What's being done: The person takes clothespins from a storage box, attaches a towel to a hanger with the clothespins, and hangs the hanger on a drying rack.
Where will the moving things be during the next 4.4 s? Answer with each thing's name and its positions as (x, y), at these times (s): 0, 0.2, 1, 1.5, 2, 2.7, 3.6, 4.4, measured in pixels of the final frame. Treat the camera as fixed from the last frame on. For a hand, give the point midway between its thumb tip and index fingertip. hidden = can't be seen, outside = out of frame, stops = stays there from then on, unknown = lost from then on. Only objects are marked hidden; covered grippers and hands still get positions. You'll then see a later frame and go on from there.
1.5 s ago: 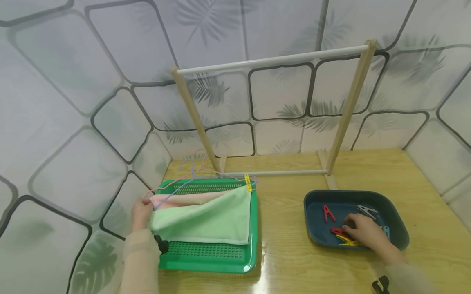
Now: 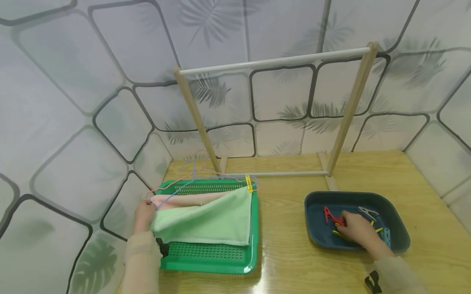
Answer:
red clothespin: (339, 221) (340, 218) (344, 204) (347, 207) (348, 216) (349, 220) (348, 226) (350, 224)
left hand: (152, 202) (152, 202) (152, 202) (152, 201) (152, 201) (152, 201) (153, 195) (160, 207)
right hand: (339, 226) (338, 221) (340, 207) (345, 209) (339, 214) (343, 219) (350, 228) (352, 228)

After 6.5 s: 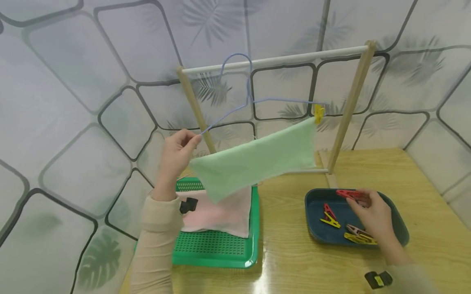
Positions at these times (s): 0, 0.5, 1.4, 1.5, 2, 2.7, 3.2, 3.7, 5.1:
light green towel: (256, 160) (281, 167) (324, 167) (325, 168) (325, 171) (328, 172) (325, 170) (320, 164) (321, 176)
blue wire hanger: (249, 100) (278, 101) (313, 104) (315, 104) (320, 108) (333, 112) (333, 113) (328, 112) (321, 122)
red clothespin: (349, 194) (330, 173) (273, 154) (265, 157) (252, 163) hidden hidden hidden hidden
yellow clothespin: (319, 114) (351, 123) (394, 129) (396, 131) (400, 132) (408, 135) (399, 133) (389, 127) (385, 149)
left hand: (200, 139) (223, 139) (252, 137) (254, 137) (259, 140) (265, 142) (268, 143) (265, 143) (259, 146)
right hand: (352, 196) (337, 175) (278, 157) (270, 159) (254, 162) (250, 162) (253, 161) (250, 164) (277, 154)

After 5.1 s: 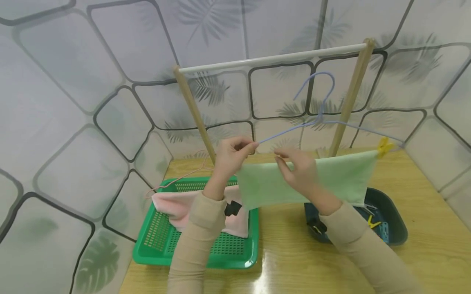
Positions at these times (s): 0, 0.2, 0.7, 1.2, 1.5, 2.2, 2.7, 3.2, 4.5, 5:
light green towel: (320, 175) (295, 182) (292, 182) (293, 178) (294, 174) (297, 177) (296, 179) (291, 176) (288, 181) (282, 181)
blue wire hanger: (319, 121) (316, 123) (309, 125) (309, 116) (310, 111) (310, 110) (308, 112) (306, 114) (285, 127) (268, 127)
red clothespin: hidden hidden hidden (226, 158) (226, 148) (228, 152) (229, 154) (224, 146) (216, 161) (209, 167)
yellow clothespin: (383, 147) (382, 149) (369, 150) (372, 148) (375, 148) (381, 151) (379, 152) (373, 154) (359, 158) (353, 154)
left hand: (258, 146) (254, 147) (247, 149) (227, 145) (226, 153) (233, 153) (233, 154) (219, 150) (282, 133) (268, 133)
right hand: (276, 154) (300, 139) (307, 129) (307, 121) (311, 116) (310, 117) (307, 119) (304, 121) (287, 131) (322, 154)

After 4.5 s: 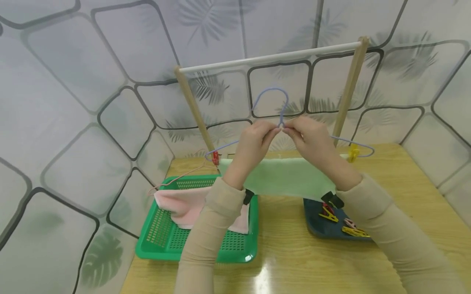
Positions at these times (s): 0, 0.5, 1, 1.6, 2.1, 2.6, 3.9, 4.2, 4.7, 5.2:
light green towel: (285, 176) (279, 176) (282, 177) (283, 177) (283, 177) (285, 181) (291, 161) (289, 160) (293, 165) (298, 158)
blue wire hanger: (282, 124) (265, 125) (263, 124) (266, 124) (266, 123) (273, 127) (289, 95) (297, 86) (306, 85) (304, 93)
red clothespin: (216, 158) (209, 163) (206, 163) (208, 161) (208, 162) (212, 160) (215, 132) (215, 125) (222, 127) (229, 124)
yellow clothespin: (353, 153) (348, 150) (343, 148) (347, 148) (348, 149) hidden hidden hidden hidden hidden
left hand: (279, 130) (265, 130) (262, 130) (265, 130) (265, 129) (271, 132) unknown
right hand: (284, 128) (318, 150) (342, 152) (344, 151) (349, 149) (322, 138) (316, 107) (323, 100) (332, 99) (330, 107)

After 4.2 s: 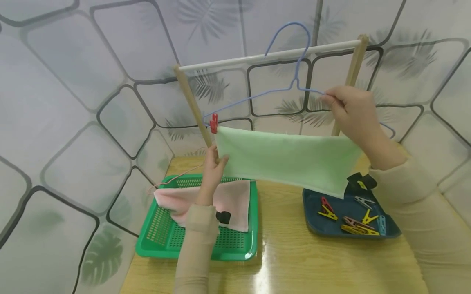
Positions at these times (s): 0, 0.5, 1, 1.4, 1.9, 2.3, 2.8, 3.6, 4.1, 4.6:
light green towel: (288, 158) (292, 163) (298, 156) (295, 168) (296, 172) (299, 176) (309, 173) (325, 159) (326, 150) (322, 152)
blue wire hanger: (297, 84) (306, 83) (303, 91) (295, 102) (296, 108) (294, 109) (306, 104) (323, 79) (325, 68) (319, 77)
red clothespin: (214, 123) (222, 125) (229, 122) hidden hidden hidden hidden hidden hidden hidden
left hand: (224, 150) (230, 157) (223, 128) (252, 114) (257, 123) (257, 123) (264, 121) (276, 104) (278, 94) (276, 100)
right hand: (323, 98) (332, 98) (329, 105) (322, 113) (323, 119) (342, 126) (357, 122) (375, 100) (375, 89) (366, 97)

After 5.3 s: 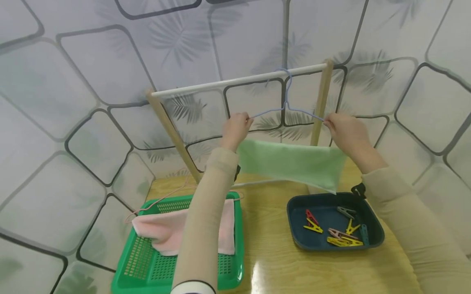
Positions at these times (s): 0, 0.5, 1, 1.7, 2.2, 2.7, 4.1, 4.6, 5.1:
light green towel: (292, 163) (289, 161) (286, 162) (289, 157) (280, 158) (284, 156) stops
left hand: (251, 122) (247, 118) (242, 119) (251, 152) (244, 176) (235, 187) (128, 214) unknown
right hand: (325, 123) (322, 127) (320, 130) (321, 130) (323, 141) (304, 174) (313, 212) (314, 214) (314, 218)

